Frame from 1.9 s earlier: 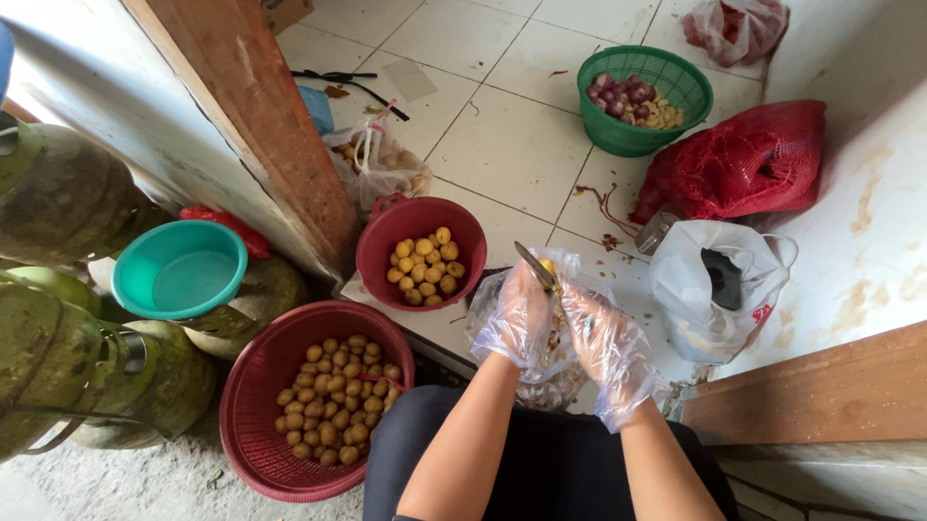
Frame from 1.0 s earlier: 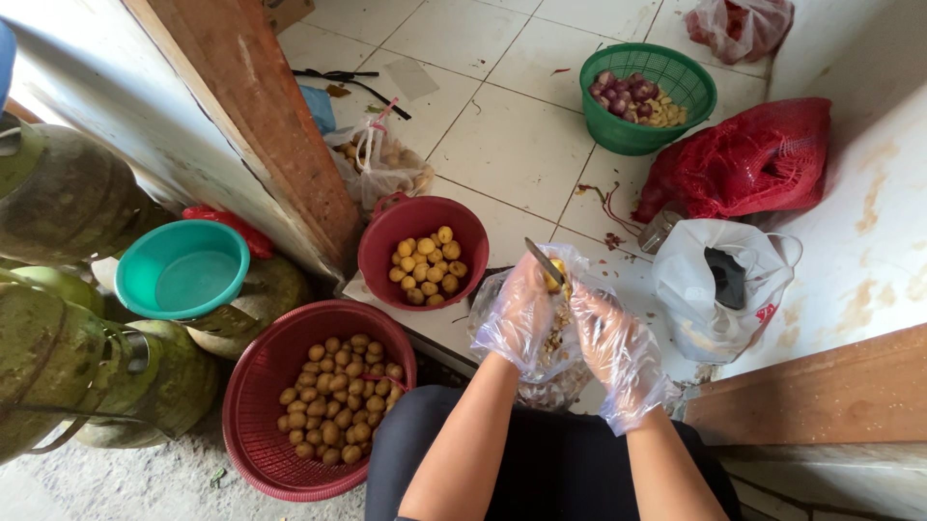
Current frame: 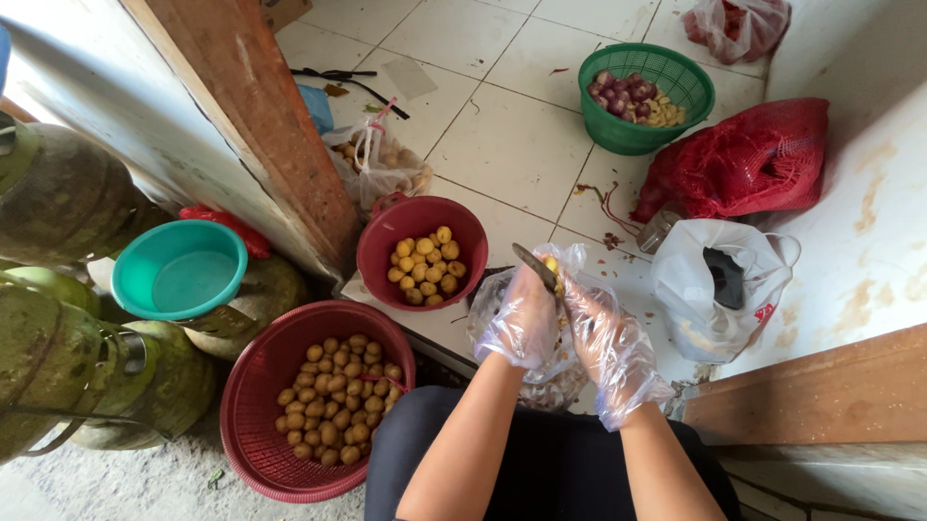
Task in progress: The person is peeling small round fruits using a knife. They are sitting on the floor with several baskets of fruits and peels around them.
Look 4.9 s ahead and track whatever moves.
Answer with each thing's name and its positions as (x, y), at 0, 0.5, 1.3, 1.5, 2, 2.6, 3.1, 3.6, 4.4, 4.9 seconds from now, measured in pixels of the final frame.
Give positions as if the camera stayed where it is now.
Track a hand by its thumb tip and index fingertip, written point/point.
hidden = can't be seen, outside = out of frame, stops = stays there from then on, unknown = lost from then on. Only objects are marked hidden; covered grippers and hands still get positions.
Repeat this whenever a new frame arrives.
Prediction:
small paring knife: (545, 272) (560, 268) (576, 263) (550, 277) (571, 260) (546, 276) (554, 270) (552, 273) (595, 253) (578, 272)
small round yellow fruit: (550, 268) (559, 281) (550, 276) (549, 275) (562, 283) (550, 270) (560, 282) (554, 277) (527, 264) (522, 266)
left hand: (540, 254)/(555, 270) (546, 268)/(560, 278) (544, 251)/(558, 265) (527, 257)/(549, 264) (546, 256)/(566, 268) (530, 258)/(557, 266) (547, 287)/(553, 271) (537, 257)/(549, 272) (507, 248)/(539, 252) (504, 250)/(530, 257)
right hand: (570, 307)/(561, 275) (586, 305)/(581, 290) (591, 297)/(593, 287) (579, 308)/(573, 293) (587, 295)/(590, 289) (576, 309)/(568, 281) (578, 306)/(578, 292) (574, 305)/(575, 293) (609, 287)/(614, 257) (596, 291)/(597, 281)

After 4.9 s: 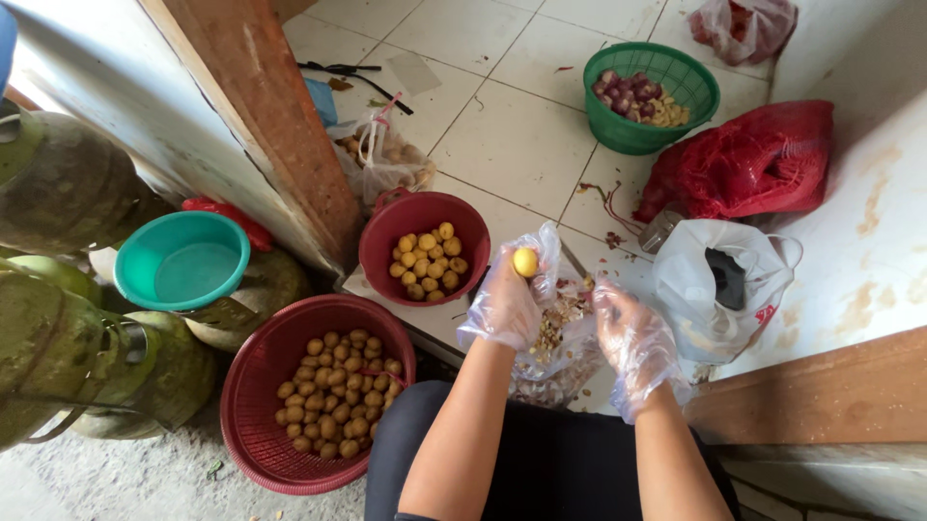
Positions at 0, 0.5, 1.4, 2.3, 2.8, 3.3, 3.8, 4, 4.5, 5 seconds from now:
small paring knife: (581, 269) (561, 293) (618, 289) (647, 310) (636, 292) (600, 269) (537, 294) (528, 293) (548, 257) (548, 271)
small round yellow fruit: (524, 262) (480, 266) hidden hidden hidden hidden hidden hidden hidden hidden
small round yellow fruit: hidden hidden hidden hidden (462, 238) (531, 268) (538, 286) (531, 280) (551, 286) (550, 269)
left hand: (506, 246)/(533, 253) (461, 253)/(482, 247) (389, 281)/(389, 283) (417, 299)/(414, 282) (463, 228)/(474, 229) (520, 254)/(537, 259) (528, 279)/(541, 274) (530, 276)/(534, 273) (539, 271)/(554, 273) (543, 262)/(552, 261)
right hand: (598, 288)/(600, 278) (575, 310)/(577, 311) (647, 319)/(653, 312) (677, 347)/(681, 334) (680, 327)/(680, 315) (610, 301)/(618, 289) (561, 325)/(561, 301) (555, 320)/(546, 296) (568, 289)/(563, 268) (572, 305)/(571, 284)

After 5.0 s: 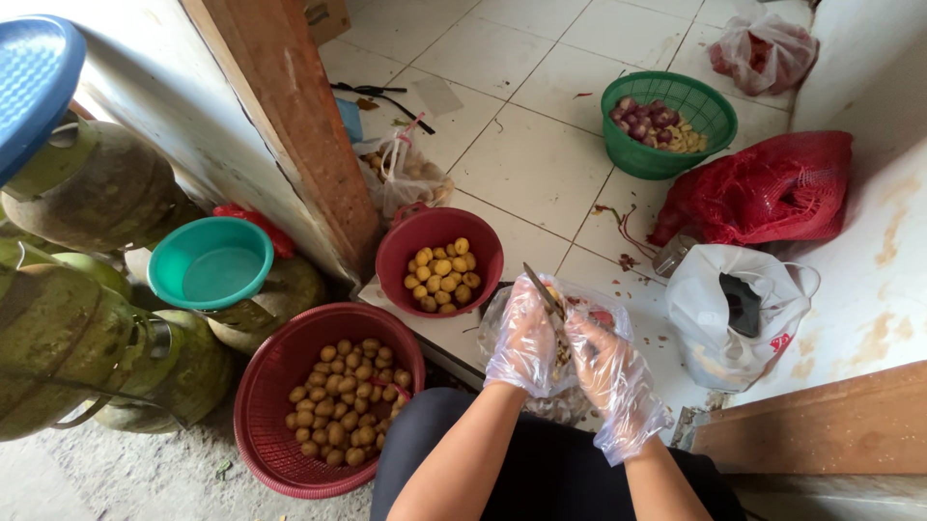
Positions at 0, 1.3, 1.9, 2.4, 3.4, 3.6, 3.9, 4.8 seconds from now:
small paring knife: (549, 298) (552, 289) (544, 300) (544, 300) (550, 295) (581, 282) (564, 292) (550, 295)
small round yellow fruit: (550, 297) (555, 304) (551, 291) (551, 294) (557, 296) (575, 308) (563, 302) (557, 291)
left hand: (544, 290)/(553, 289) (563, 317)/(551, 297) (539, 287)/(548, 280) (545, 296)/(547, 287) (546, 293)/(553, 288) (558, 299)/(564, 300) (552, 300)/(551, 280) (553, 284)/(563, 291)
right hand: (571, 332)/(572, 312) (580, 331)/(576, 303) (566, 333)/(567, 310) (565, 335)/(560, 300) (571, 326)/(573, 307) (593, 319)/(596, 305) (585, 328)/(587, 314) (576, 327)/(579, 313)

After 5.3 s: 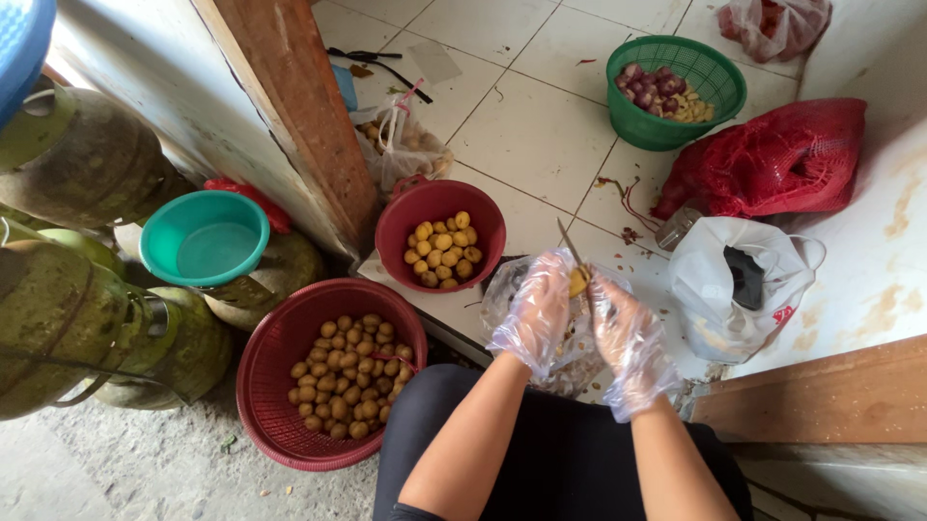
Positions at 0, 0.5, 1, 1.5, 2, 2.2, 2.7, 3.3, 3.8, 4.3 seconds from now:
small paring knife: (577, 256) (560, 271) (571, 265) (561, 268) (581, 263) (568, 264) (552, 272) (559, 273) (542, 280) (575, 261)
small round yellow fruit: (575, 282) (558, 273) (558, 271) (555, 272) (569, 273) (560, 273) (556, 272) (553, 277) (549, 276) (573, 289)
left hand: (559, 271)/(565, 273) (548, 266)/(554, 256) (550, 271)/(560, 266) (542, 276)/(556, 256) (548, 255)/(566, 253) (538, 251)/(568, 262) (536, 253)/(560, 269) (535, 253)/(560, 274) (549, 285)/(547, 280) (566, 276)/(573, 285)
right hand: (591, 292)/(591, 277) (581, 315)/(584, 293) (587, 302)/(587, 303) (579, 305)/(583, 290) (593, 289)/(595, 280) (583, 297)/(585, 288) (575, 306)/(577, 286) (578, 309)/(579, 299) (570, 318)/(568, 291) (591, 295)/(591, 283)

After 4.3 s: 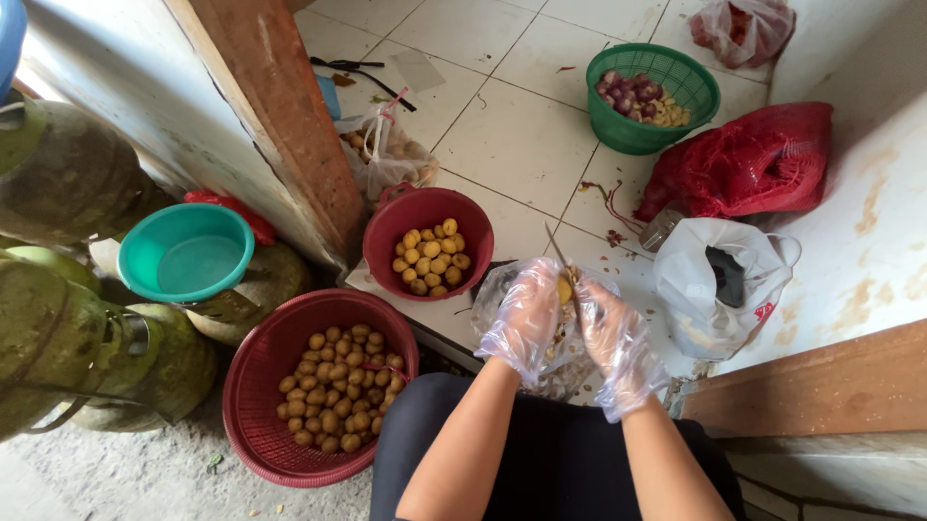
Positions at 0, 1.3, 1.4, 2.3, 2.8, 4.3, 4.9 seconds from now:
small paring knife: (563, 262) (546, 273) (542, 274) (540, 276) (545, 268) (530, 281) (531, 278)
small round yellow fruit: (562, 289) (547, 271) (547, 268) (543, 272) (548, 281) (536, 272) (536, 272)
left hand: (555, 276)/(561, 285) (539, 258)/(551, 259) (546, 259)/(553, 260) (527, 267)/(543, 268) (542, 269)/(554, 276) (523, 253)/(536, 267) (530, 267)/(536, 273)
right hand: (580, 294)/(579, 283) (570, 313)/(571, 292) (567, 315)/(567, 293) (563, 313)/(565, 297) (568, 308)/(564, 286) (555, 316)/(555, 285) (554, 313)/(552, 287)

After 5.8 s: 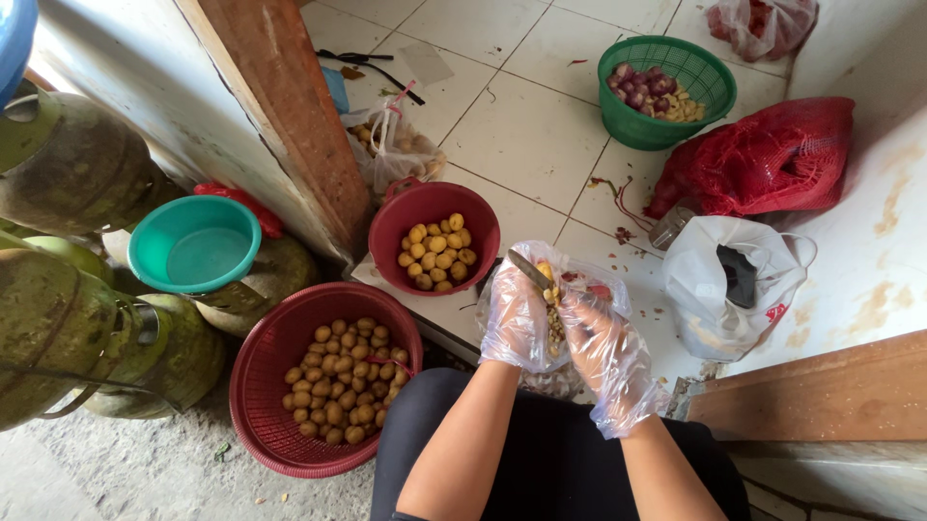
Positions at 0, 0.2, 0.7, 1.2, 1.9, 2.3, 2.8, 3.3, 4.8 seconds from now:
small paring knife: (539, 278) (545, 273) (552, 270) (554, 267) (545, 269) (547, 277) (552, 267) (558, 266) (538, 275)
right hand: (563, 314)/(566, 299) (568, 310)/(569, 295) (573, 308)/(573, 295) (575, 306)/(574, 290) (567, 307)/(569, 298) (569, 311)/(570, 300) (571, 306)/(573, 301) (578, 299)/(577, 291) (569, 313)/(567, 296)

